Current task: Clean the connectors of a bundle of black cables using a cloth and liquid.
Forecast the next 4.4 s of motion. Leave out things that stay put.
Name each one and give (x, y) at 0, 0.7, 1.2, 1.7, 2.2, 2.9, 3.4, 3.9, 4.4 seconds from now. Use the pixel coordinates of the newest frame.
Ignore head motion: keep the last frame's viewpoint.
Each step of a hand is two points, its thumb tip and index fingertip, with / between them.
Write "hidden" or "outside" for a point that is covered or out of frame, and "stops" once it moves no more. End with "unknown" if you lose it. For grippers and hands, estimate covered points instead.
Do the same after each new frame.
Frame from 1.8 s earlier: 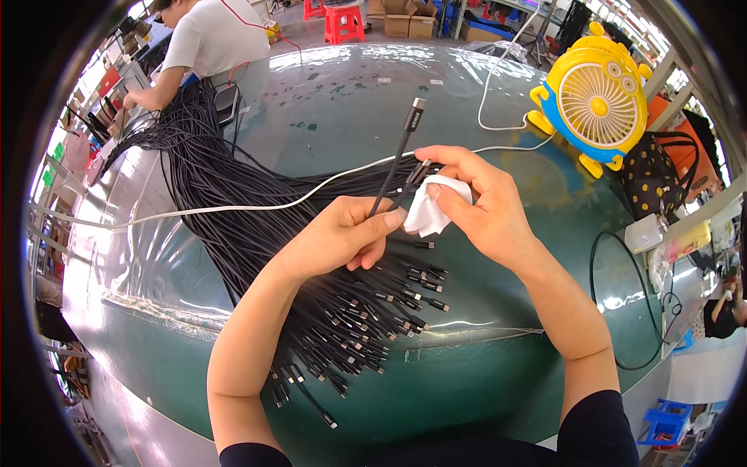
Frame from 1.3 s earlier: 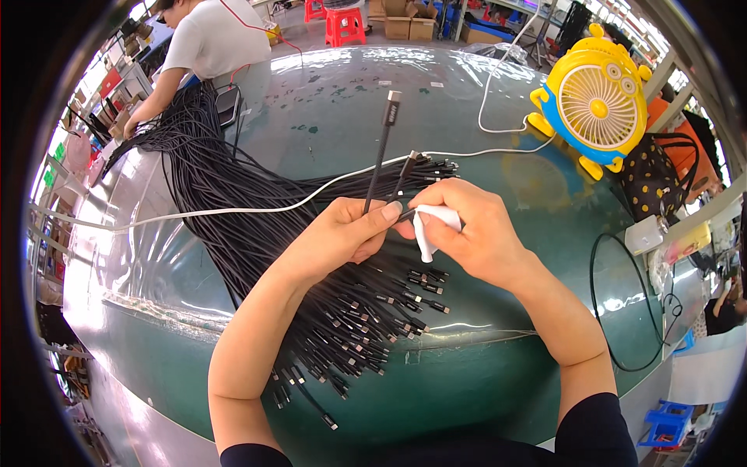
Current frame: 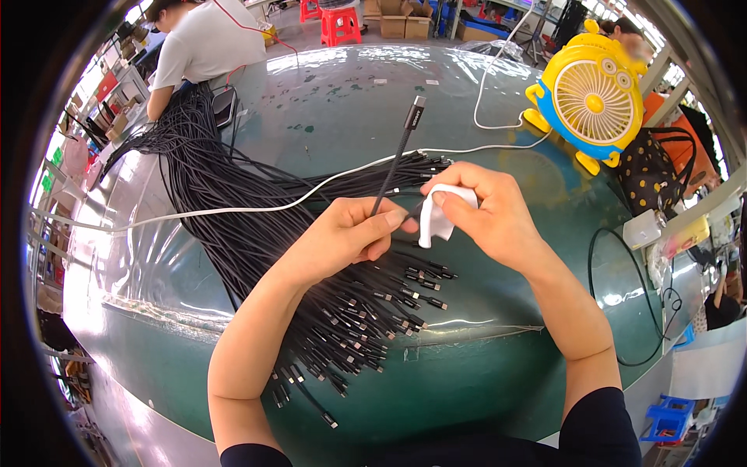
white cleaning cloth: (437, 215) (433, 232) (481, 216) (474, 243) (482, 258) (483, 252) (455, 233) (412, 195) (411, 193)
small bunch of black cables: (376, 210) (385, 225) (411, 221) (444, 230) (435, 242) hidden hidden hidden hidden
small bunch of black cables: hidden hidden hidden hidden hidden hidden (384, 181) (340, 176) (353, 179)
left hand: (403, 209)/(408, 236) (410, 224)/(402, 234) (411, 234)/(413, 257) (444, 229)/(445, 248) (442, 253)/(432, 259) (417, 260)/(415, 249) (369, 187)/(366, 180) (358, 180)/(364, 191) (362, 187)/(368, 191)
right hand: (441, 201)/(430, 191) (432, 220)/(426, 205) (489, 212)/(481, 163) (476, 230)/(460, 219) (480, 250)/(469, 231) (486, 251)/(475, 236) (460, 225)/(448, 219) (416, 186)/(406, 167) (410, 185)/(404, 171)

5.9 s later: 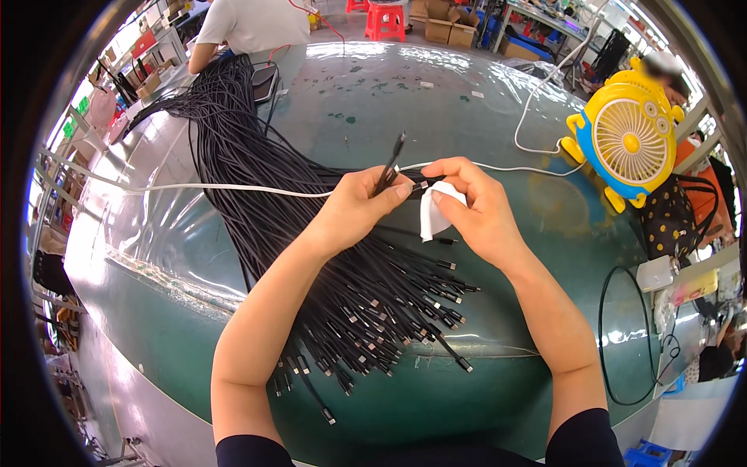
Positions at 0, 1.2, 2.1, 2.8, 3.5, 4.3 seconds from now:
white cleaning cloth: (434, 210) (418, 200) (422, 216) (445, 231) (457, 265) (442, 283)
small bunch of black cables: (383, 183) (395, 175) (402, 179) (427, 207) (442, 248) hidden
left hand: (407, 190)/(408, 198) (400, 182)/(399, 200) (405, 189)/(398, 201) (427, 210)/(420, 230) (434, 249)/(426, 249) (432, 192)/(434, 177)
right hand: (437, 197)/(431, 182) (423, 185)/(421, 171) (429, 204)/(424, 197) (453, 211)/(443, 198) (460, 253)/(455, 237) (441, 289)/(433, 280)

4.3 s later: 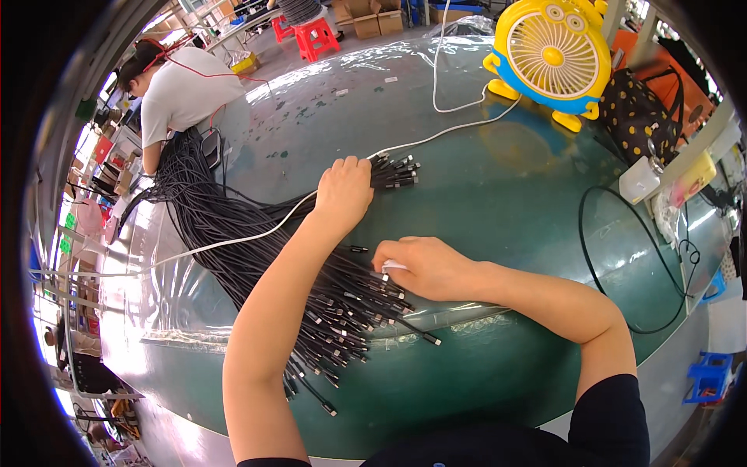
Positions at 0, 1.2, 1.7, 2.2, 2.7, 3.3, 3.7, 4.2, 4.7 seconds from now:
white cleaning cloth: (392, 266) (376, 195) (359, 215) (368, 219) (373, 213) (381, 213) (373, 224) stops
thicker bunch of black cables: (376, 177) (315, 204) (317, 206) (322, 206) (330, 207) (329, 212) (327, 212) (335, 219) (343, 220)
left hand: (368, 187)/(365, 174) (339, 204)/(345, 211) (339, 202)/(334, 223) (346, 209)/(343, 204) (350, 210)/(350, 209) (354, 210)/(360, 225) (353, 216)/(357, 235) (358, 224)/(352, 225) (361, 227)/(358, 221)
right hand: (393, 272)/(383, 266) (373, 187)/(365, 178) (358, 199)/(358, 198) (368, 207)/(361, 192) (371, 209)/(365, 197) (377, 197)/(377, 196) (371, 208)/(368, 207) stops

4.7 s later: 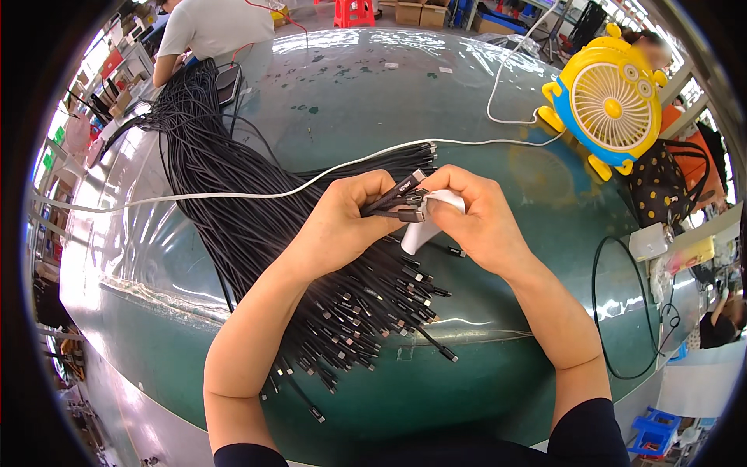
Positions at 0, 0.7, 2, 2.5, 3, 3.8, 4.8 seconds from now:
white cleaning cloth: (425, 223) (421, 237) (419, 204) (437, 216) (430, 212) (443, 206) (441, 228)
thicker bunch of black cables: (383, 204) (368, 191) (363, 176) (372, 185) (377, 192) (356, 173) (361, 171)
left hand: (402, 218)/(400, 210) (399, 211)/(400, 213) (393, 186)/(392, 202) (404, 197)/(402, 198) (407, 205)/(408, 197) (389, 177)/(395, 194) (392, 179)/(398, 190)
right hand: (431, 204)/(422, 196) (430, 220)/(417, 199) (418, 181)/(419, 178) (441, 194)/(435, 181) (427, 191)/(425, 187) (449, 180)/(439, 178) (445, 216)/(434, 201)

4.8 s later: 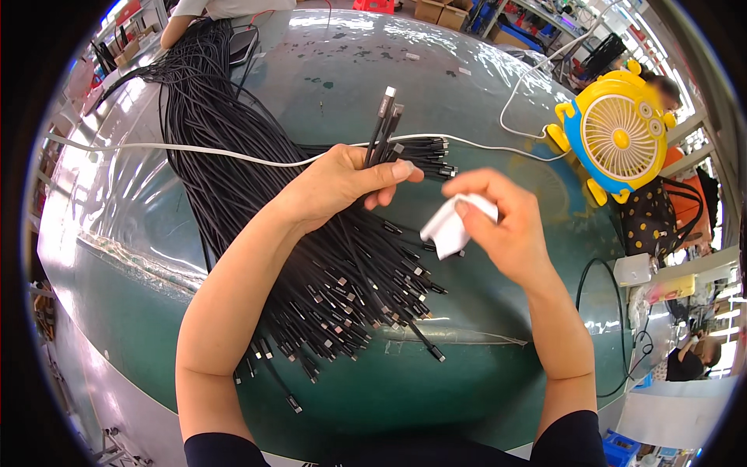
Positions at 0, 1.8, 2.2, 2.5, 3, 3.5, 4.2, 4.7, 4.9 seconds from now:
white cleaning cloth: (452, 224) (431, 204) (453, 219) (452, 194) (431, 193) (430, 199) (429, 189) (445, 177) (463, 173)
thicker bunch of black cables: (377, 153) (403, 171) (399, 150) (404, 153) (402, 158) (409, 174) (404, 165) (402, 149) (410, 156)
left hand: (410, 166)/(410, 179) (414, 190)/(401, 195) (410, 167)/(415, 176) (413, 167)/(409, 176) (416, 180)/(402, 196) (419, 192)/(408, 186) (413, 182)/(403, 185) (410, 164)/(405, 181) (415, 168)/(413, 184)
right hand: (458, 213)/(449, 196) (435, 198)/(429, 187) (456, 199)/(450, 200) (457, 185)/(455, 171) (434, 185)/(430, 174) (437, 186)/(430, 174) (427, 166)/(421, 169) (459, 155)/(444, 153) (474, 152)/(463, 140)

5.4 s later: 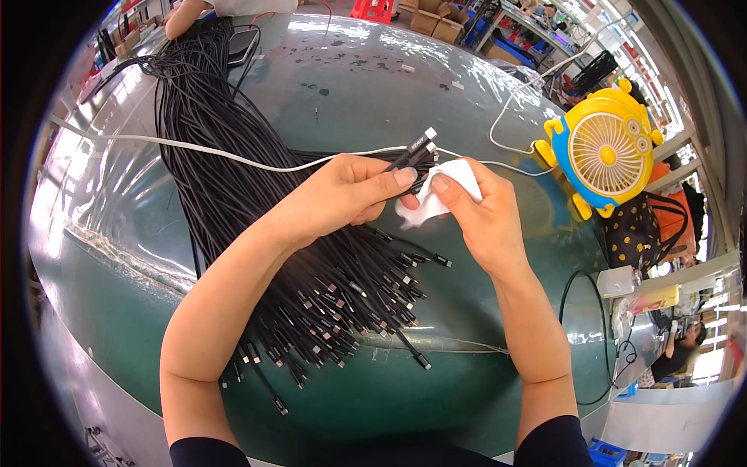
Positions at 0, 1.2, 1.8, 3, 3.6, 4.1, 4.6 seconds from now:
white cleaning cloth: (437, 195) (440, 213) (428, 226) (445, 202) (438, 205) (445, 214) (437, 220)
thicker bunch of black cables: (404, 163) (404, 186) (406, 200) (401, 164) (413, 178) (399, 187) (402, 186)
left hand: (414, 177)/(413, 204) (424, 201)/(399, 206) (421, 216)/(405, 218) (412, 170)/(418, 189) (421, 195)/(419, 227) (423, 200)/(407, 214) (424, 200)/(409, 215)
right hand: (436, 180)/(431, 179) (441, 202)/(433, 188) (435, 217)/(431, 211) (458, 188)/(451, 171) (444, 197)/(435, 187) (454, 204)/(446, 184) (445, 214)/(436, 195)

